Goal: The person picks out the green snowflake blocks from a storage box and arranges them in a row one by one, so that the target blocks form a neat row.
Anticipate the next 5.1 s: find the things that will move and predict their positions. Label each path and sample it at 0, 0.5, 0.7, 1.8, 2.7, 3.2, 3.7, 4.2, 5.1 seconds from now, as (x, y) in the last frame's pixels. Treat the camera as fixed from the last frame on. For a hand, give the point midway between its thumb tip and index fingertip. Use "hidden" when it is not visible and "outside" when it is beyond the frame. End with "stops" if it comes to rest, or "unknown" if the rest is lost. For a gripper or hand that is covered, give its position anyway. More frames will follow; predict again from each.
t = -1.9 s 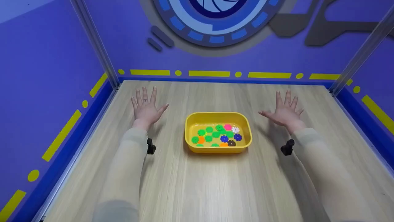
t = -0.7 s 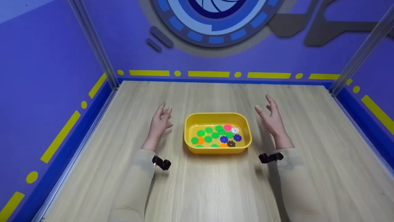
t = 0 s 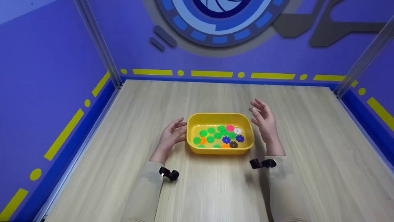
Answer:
green snowflake block: (232, 136) (232, 136) (232, 136) (232, 136) (230, 136) (231, 135) (239, 126) (252, 122) (255, 128)
left hand: (187, 125) (191, 132) stops
right hand: (256, 106) (242, 112) (236, 117) (232, 132) (234, 137) (234, 134) (243, 126) (256, 121) (259, 129)

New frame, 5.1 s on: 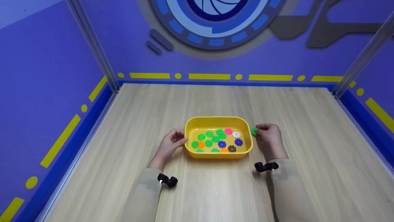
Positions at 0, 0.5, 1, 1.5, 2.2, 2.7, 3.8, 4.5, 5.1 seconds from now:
green snowflake block: (220, 132) (220, 132) (220, 132) (220, 132) (220, 132) (220, 132) (220, 132) (230, 128) (248, 124)
right hand: (258, 131) (258, 131) (262, 131) (264, 129) (251, 119) (228, 128) (222, 133) (235, 128) (253, 124)

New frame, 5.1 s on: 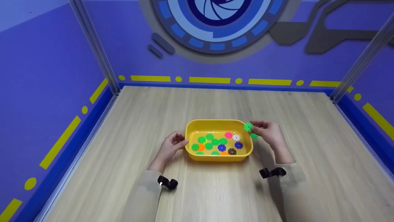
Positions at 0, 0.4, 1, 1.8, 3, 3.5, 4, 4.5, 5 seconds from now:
green snowflake block: (248, 127) (257, 128) (261, 133) stops
right hand: (253, 127) (261, 127) (266, 133) (267, 134) (267, 128) (261, 124) (245, 124) (229, 129) (224, 136)

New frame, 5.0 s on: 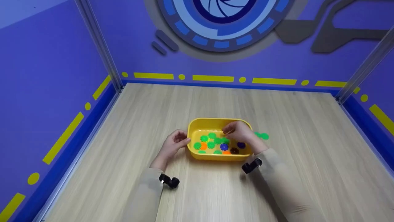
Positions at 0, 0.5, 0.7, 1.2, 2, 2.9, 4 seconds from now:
green snowflake block: (225, 140) (225, 140) (226, 140) (230, 139) (245, 131) (268, 129) (273, 136)
right hand: (227, 136) (226, 142) (228, 142) (232, 138) (249, 130) (272, 129) (278, 136)

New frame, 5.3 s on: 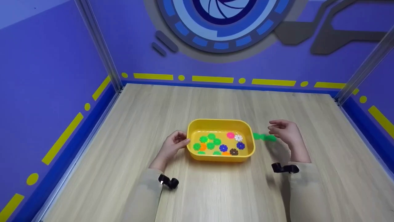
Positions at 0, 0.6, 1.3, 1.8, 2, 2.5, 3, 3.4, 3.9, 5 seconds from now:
green snowflake block: (217, 142) (217, 142) (217, 142) (217, 142) (216, 141) (219, 142) (222, 142) (227, 139) (235, 135) (259, 128)
right hand: (271, 127) (253, 127) (227, 134) (219, 141) (217, 142) (220, 143) (224, 141) (230, 138) (237, 135) (262, 127)

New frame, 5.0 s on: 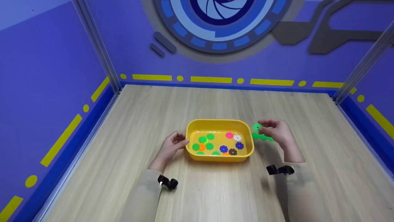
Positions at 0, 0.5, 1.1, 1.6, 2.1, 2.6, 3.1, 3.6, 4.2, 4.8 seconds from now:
green snowflake block: (257, 128) (270, 129) (279, 134) (279, 137) stops
right hand: (260, 127) (273, 128) (282, 133) (283, 136) (284, 134) (285, 132) (280, 128) (268, 124) (238, 131) (215, 152)

